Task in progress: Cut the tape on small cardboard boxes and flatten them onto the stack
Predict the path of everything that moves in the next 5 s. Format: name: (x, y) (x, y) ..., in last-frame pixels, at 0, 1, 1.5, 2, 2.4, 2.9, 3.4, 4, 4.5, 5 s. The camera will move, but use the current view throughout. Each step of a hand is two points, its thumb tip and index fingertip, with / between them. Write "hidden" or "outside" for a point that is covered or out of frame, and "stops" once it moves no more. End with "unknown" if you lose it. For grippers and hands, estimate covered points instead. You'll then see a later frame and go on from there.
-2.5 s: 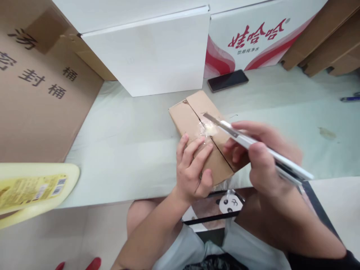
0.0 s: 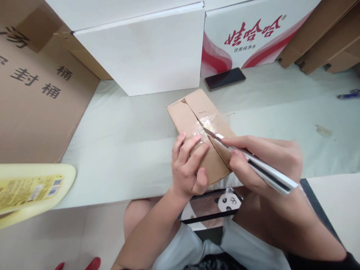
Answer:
white utility knife: (254, 163) (254, 163) (276, 171) (283, 157) (277, 154) (259, 133) (259, 133) (252, 130) (257, 130) (251, 118)
small brown cardboard box: (202, 135) (204, 135) (207, 135) (209, 136) stops
right hand: (234, 149)/(224, 151) (231, 151)/(220, 152) (250, 156)/(233, 156) (260, 149)/(240, 140) (261, 146)/(244, 140) (254, 128)/(244, 128) (251, 131)/(242, 131) (251, 126)/(242, 127) (254, 124)/(244, 128) (258, 116)/(250, 117)

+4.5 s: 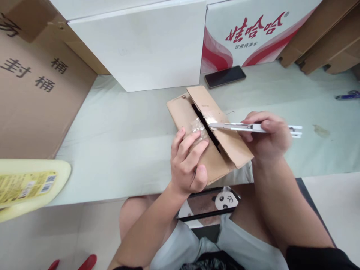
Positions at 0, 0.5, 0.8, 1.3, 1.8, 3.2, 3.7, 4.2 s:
white utility knife: (256, 128) (251, 117) (237, 122) (217, 115) hidden hidden (217, 115) (217, 115)
small brown cardboard box: (209, 133) (208, 133) (189, 125) (165, 114) (183, 117) (179, 144) (173, 135) (165, 124)
left hand: (202, 165)/(211, 143) (202, 166)/(210, 143) (178, 150)/(182, 129) (137, 141)/(151, 119) (166, 149)/(153, 134) unknown
right hand: (253, 121)/(243, 125) (257, 114)/(249, 115) (230, 121)/(229, 117) (213, 138)/(205, 134) (214, 144)/(222, 109) (242, 136)/(218, 136) unknown

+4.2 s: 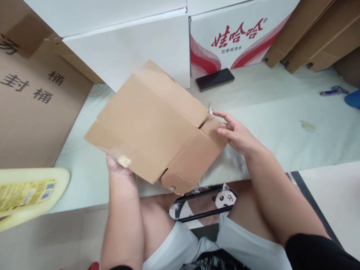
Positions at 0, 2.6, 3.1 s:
small brown cardboard box: (157, 127) (287, 31) (287, 31)
left hand: (109, 138)/(122, 136) (99, 136)/(115, 138) (110, 131)/(124, 134)
right hand: (214, 131)/(210, 116) (282, 73)/(296, 61) (287, 66)/(284, 56)

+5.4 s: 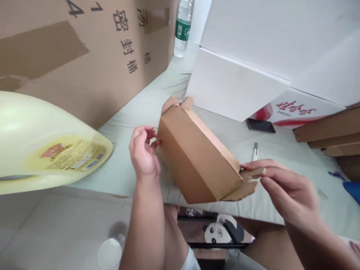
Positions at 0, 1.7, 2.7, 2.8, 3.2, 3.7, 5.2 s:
white utility knife: (255, 154) (255, 154) (255, 154) (255, 154) (255, 154) (255, 154) (336, 161)
small brown cardboard box: (200, 154) (262, 156) (259, 166) (259, 166) (256, 158) (284, 157) (282, 165)
left hand: (143, 131)/(149, 132) (245, 151)/(222, 119) (239, 148)/(234, 137) (238, 148)/(234, 139) unknown
right hand: (260, 175)/(250, 181) (276, 175)/(302, 160) (289, 189)/(270, 173) (290, 188)/(271, 171) (279, 181)/(267, 152) (299, 181)/(284, 165) (333, 175)/(330, 167)

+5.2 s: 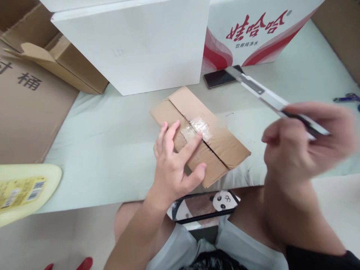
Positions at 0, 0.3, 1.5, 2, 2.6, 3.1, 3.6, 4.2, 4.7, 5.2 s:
white utility knife: (276, 102) (251, 149) (249, 163) (227, 138) (216, 125) (222, 131) stops
small brown cardboard box: (200, 137) (199, 136) (204, 135) (179, 126) (156, 120) (186, 127) (191, 114) (182, 107) (179, 148) (166, 114)
left hand: (202, 162)/(201, 136) (207, 161)/(199, 134) (206, 161)/(198, 136) (179, 150)/(173, 129) (96, 143)/(120, 122) (143, 157)/(122, 113) (147, 135)/(118, 113) (134, 144)/(105, 116) unknown
right hand: (278, 123)/(272, 112) (245, 160)/(244, 160) (247, 165)/(246, 177) unknown

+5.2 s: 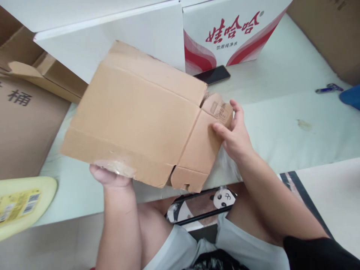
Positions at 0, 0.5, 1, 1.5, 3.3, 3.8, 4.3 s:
small brown cardboard box: (146, 120) (172, 123) outside (275, 29) stops
small brown cardboard box: (45, 69) (45, 69) (45, 69) (45, 69) (153, 184) (160, 160) (156, 159)
left hand: (91, 146)/(100, 124) (113, 144)/(113, 130) (129, 144)/(134, 143) (132, 141)/(137, 143) (83, 180)/(68, 146) (88, 180)/(70, 137) (79, 148)/(92, 131)
right hand: (212, 123)/(222, 103) (245, 124)/(250, 109) (340, 138)/(352, 137) (276, 65)/(291, 55) outside/(108, 250) (176, 170)/(172, 160) (177, 177)/(177, 145)

